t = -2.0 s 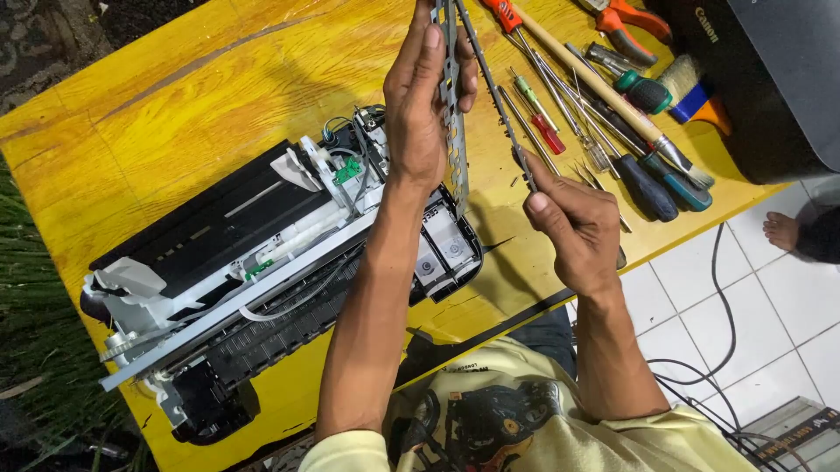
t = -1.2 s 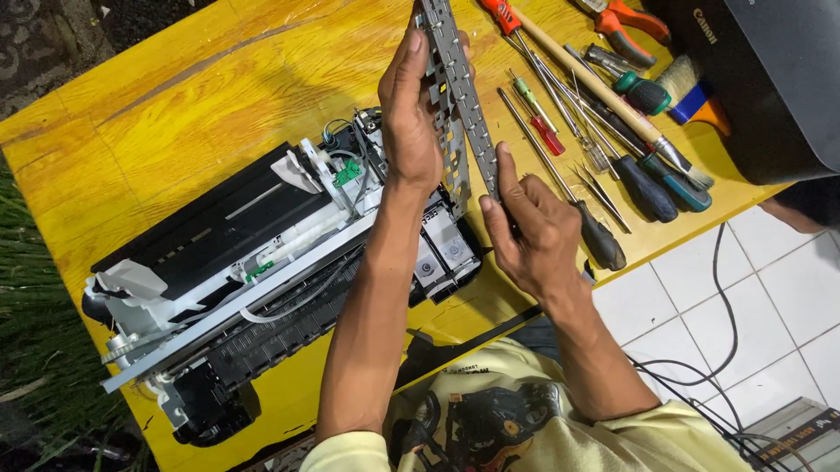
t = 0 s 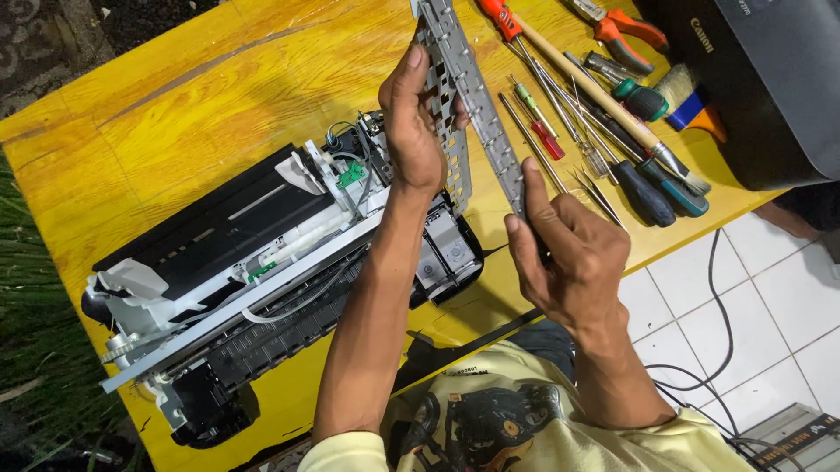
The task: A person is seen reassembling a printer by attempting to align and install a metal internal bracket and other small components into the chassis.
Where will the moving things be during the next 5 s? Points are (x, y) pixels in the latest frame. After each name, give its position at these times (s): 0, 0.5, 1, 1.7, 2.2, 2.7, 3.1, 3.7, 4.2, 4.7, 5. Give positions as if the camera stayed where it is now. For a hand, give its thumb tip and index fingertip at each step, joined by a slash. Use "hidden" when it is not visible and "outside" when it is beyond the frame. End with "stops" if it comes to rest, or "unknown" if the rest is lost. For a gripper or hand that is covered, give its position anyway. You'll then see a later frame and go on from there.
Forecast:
perforated silver metal bracket: (446, 105) (443, 107) (444, 107) (448, 99) (458, 91) (449, 92) (453, 88) (442, 95) (423, 110) (423, 103) (425, 102)
dark gray plastic strip with small rollers: (479, 105) (453, 100) (456, 100) (459, 102) (479, 103) (476, 114) (479, 123) (460, 132) (448, 136) stops
left hand: (415, 65)/(449, 89) (410, 57)/(463, 60) (422, 52)/(465, 70) (448, 59)/(461, 17) (468, 77)/(467, 19) (471, 96)/(466, 12) (477, 107)/(482, 31) (476, 75)/(478, 48) (445, 100)/(456, 94) (445, 86)/(462, 84) (445, 82)/(460, 75)
right hand: (512, 215)/(524, 174) (474, 203)/(487, 170) (470, 199)/(485, 166) (460, 192)/(484, 153) (479, 175)/(511, 141) (477, 180)/(508, 148) (477, 178)/(505, 150) (455, 192)/(476, 166) (459, 184)/(481, 157) (457, 189)/(481, 161) (460, 200)/(480, 170)

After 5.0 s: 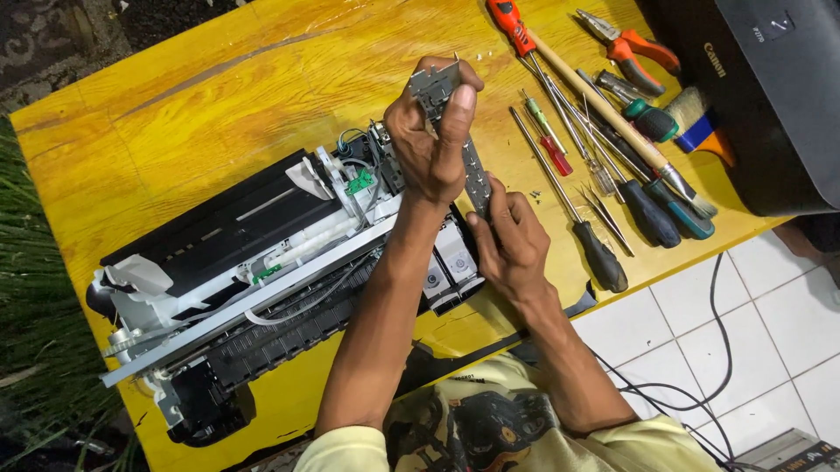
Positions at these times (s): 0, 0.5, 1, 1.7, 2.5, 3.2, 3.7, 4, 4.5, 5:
perforated silver metal bracket: (441, 115) (443, 109) (444, 120) (458, 119) (474, 121) (490, 131) (485, 133) (487, 130) (498, 126) (468, 124)
dark gray plastic strip with small rollers: (466, 147) (465, 143) (460, 144) (462, 141) (491, 125) (505, 136) (500, 134) (503, 134) (519, 130) (529, 89)
left hand: (463, 97)/(477, 90) (466, 98)/(485, 94) (415, 60)/(448, 57) (394, 67)/(450, 50) (393, 56)/(454, 26) (474, 75)/(473, 56) (456, 67)/(468, 52) (460, 71)/(434, 50) (525, 114)/(454, 41) (493, 110)/(457, 38)
right hand: (469, 211)/(490, 183) (465, 197)/(484, 171) (488, 216)/(510, 177) (499, 208)/(507, 200) (503, 202)/(528, 154) (525, 228)/(500, 204) (529, 200)/(501, 196) (532, 196)/(511, 191) (542, 188)/(521, 178) (567, 171)/(551, 166)

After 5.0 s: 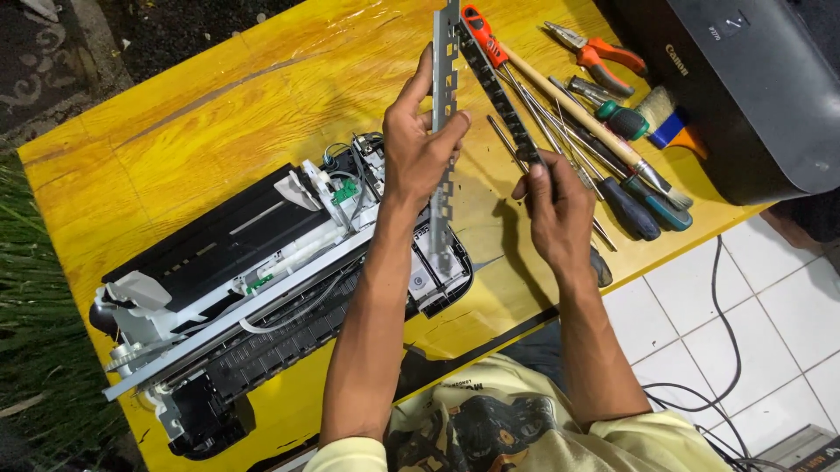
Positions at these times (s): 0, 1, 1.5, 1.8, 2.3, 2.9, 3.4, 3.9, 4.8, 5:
dark gray plastic strip with small rollers: (496, 94) (467, 123) (468, 118) (471, 117) (460, 128) (463, 127) (461, 125) stops
left hand: (464, 116)/(427, 53) (463, 102)/(400, 46) (438, 88)/(408, 40) (441, 89)/(412, 39) (440, 89)/(416, 37) (437, 87)/(411, 37) (434, 88)/(406, 39) (436, 88)/(410, 37) (432, 88)/(405, 39) (433, 89)/(404, 40)
right hand: (537, 169)/(524, 165) (474, 196)/(460, 174) (471, 200)/(457, 175) (473, 199)/(458, 174) (470, 198)/(454, 175) (470, 203)/(455, 176) (468, 200)/(454, 168) (466, 198)/(456, 166) (466, 204)/(454, 175) (474, 203)/(461, 172)

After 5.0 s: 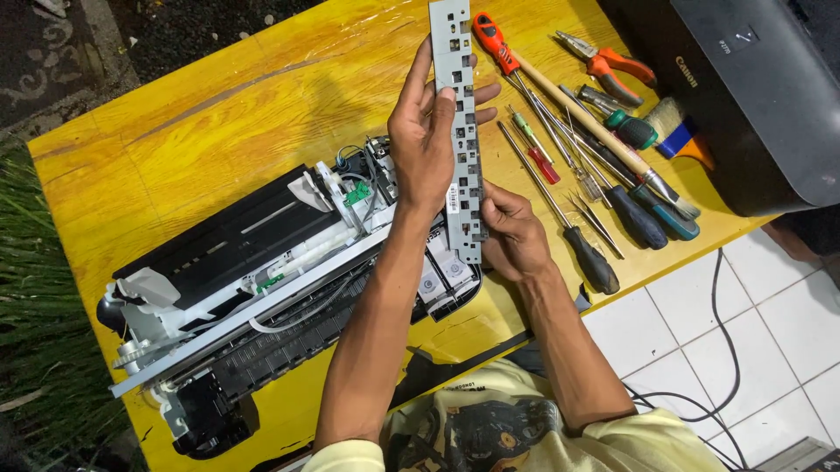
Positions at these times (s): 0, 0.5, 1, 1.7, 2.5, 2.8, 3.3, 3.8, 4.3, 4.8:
perforated silver metal bracket: (462, 128) (464, 129) (469, 128) (513, 208) (441, 245) (428, 282) (377, 249) (388, 259) (386, 271) (392, 268)
dark gray plastic strip with small rollers: (471, 134) (478, 123) (477, 133) (524, 211) (447, 242) (431, 269) (381, 232) (391, 250) (390, 260) (397, 258)
left hand: (450, 94)/(422, 44) (452, 92)/(427, 43) (459, 93)/(442, 48) (515, 203)/(502, 161) (407, 240)/(395, 210) (357, 299)/(349, 260) (289, 289)/(290, 275) (327, 298)/(311, 330) (330, 301)/(314, 318) (325, 297)/(315, 312)
right hand: (485, 207)/(473, 176) (481, 200)/(460, 171) (488, 202)/(461, 177) (508, 298)/(492, 267) (509, 275)/(506, 253) (519, 269)/(507, 251) (448, 217)/(460, 173) (461, 215)/(475, 209) (461, 231)/(474, 226) (469, 229)/(481, 220)

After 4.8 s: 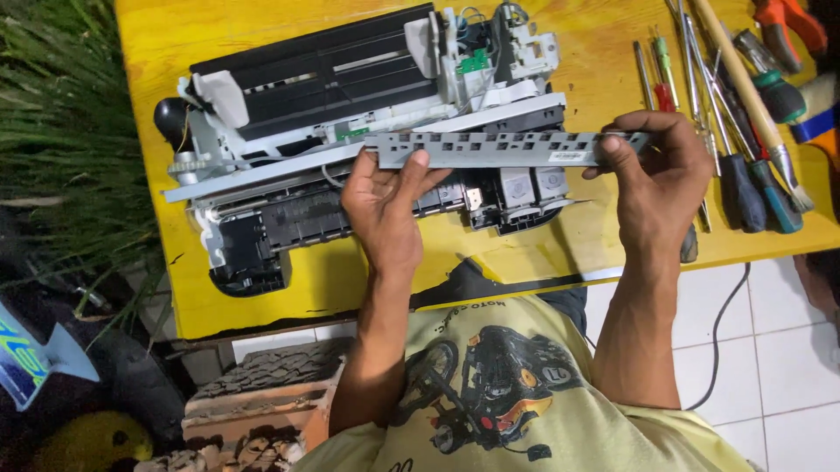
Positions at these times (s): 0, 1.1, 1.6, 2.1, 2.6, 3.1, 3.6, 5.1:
perforated silver metal bracket: (501, 151) (496, 165) (492, 174) (492, 176) (490, 176) (488, 174) (491, 179) (476, 177)
dark gray plastic strip with small rollers: (512, 140) (512, 142) (499, 156) (505, 161) (503, 164) (501, 160) (639, 80) (517, 121)
left hand: (422, 159)/(404, 173) (425, 149)/(401, 120) (418, 159)/(395, 117) (424, 161)/(400, 118) (429, 155)/(402, 119) (431, 157)/(402, 117) (423, 177)/(418, 145) (449, 159)/(422, 123)
right hand: (602, 132)/(618, 126) (603, 158)/(592, 141) (574, 187)/(579, 169) (608, 166)/(594, 163) (566, 189)/(573, 174) (582, 176)/(589, 151) (655, 155)/(660, 151) (584, 185)/(587, 175)

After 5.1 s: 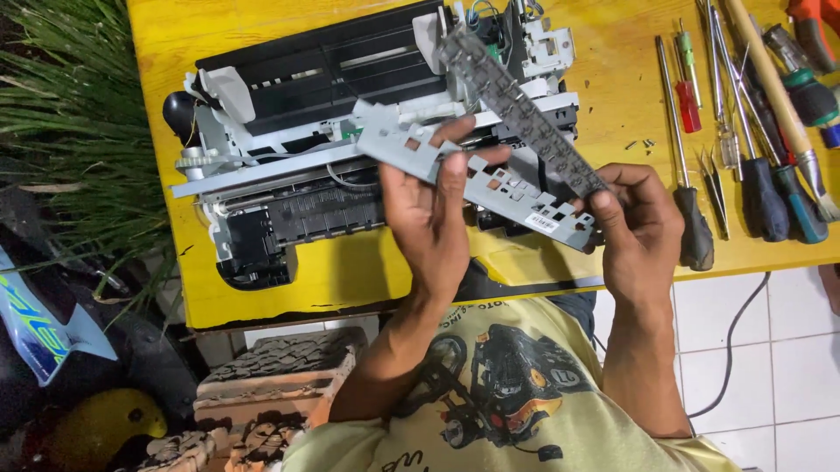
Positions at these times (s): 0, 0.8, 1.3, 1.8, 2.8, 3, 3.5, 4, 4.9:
perforated silver metal bracket: (480, 181) (497, 155) (503, 152) (500, 155) (496, 165) (490, 162) stops
dark gray plastic strip with small rollers: (528, 121) (519, 120) (514, 144) (511, 151) (511, 161) (507, 158) (512, 159) (507, 158) (500, 168)
left hand: (453, 162)/(427, 124) (465, 109)/(494, 89) (481, 103)/(513, 47) (478, 104)/(505, 50) (480, 119)/(493, 64) (469, 116)/(483, 60) (475, 123)/(485, 74) (473, 112)/(479, 59) (468, 114)/(449, 106)
right hand: (595, 189)/(598, 179) (553, 230)/(541, 200) (543, 237)/(542, 200) (538, 239)/(538, 206) (535, 236)/(536, 205) (535, 238)/(535, 207) (534, 236)/(534, 204) (534, 236)/(532, 206) (529, 243)/(523, 212)

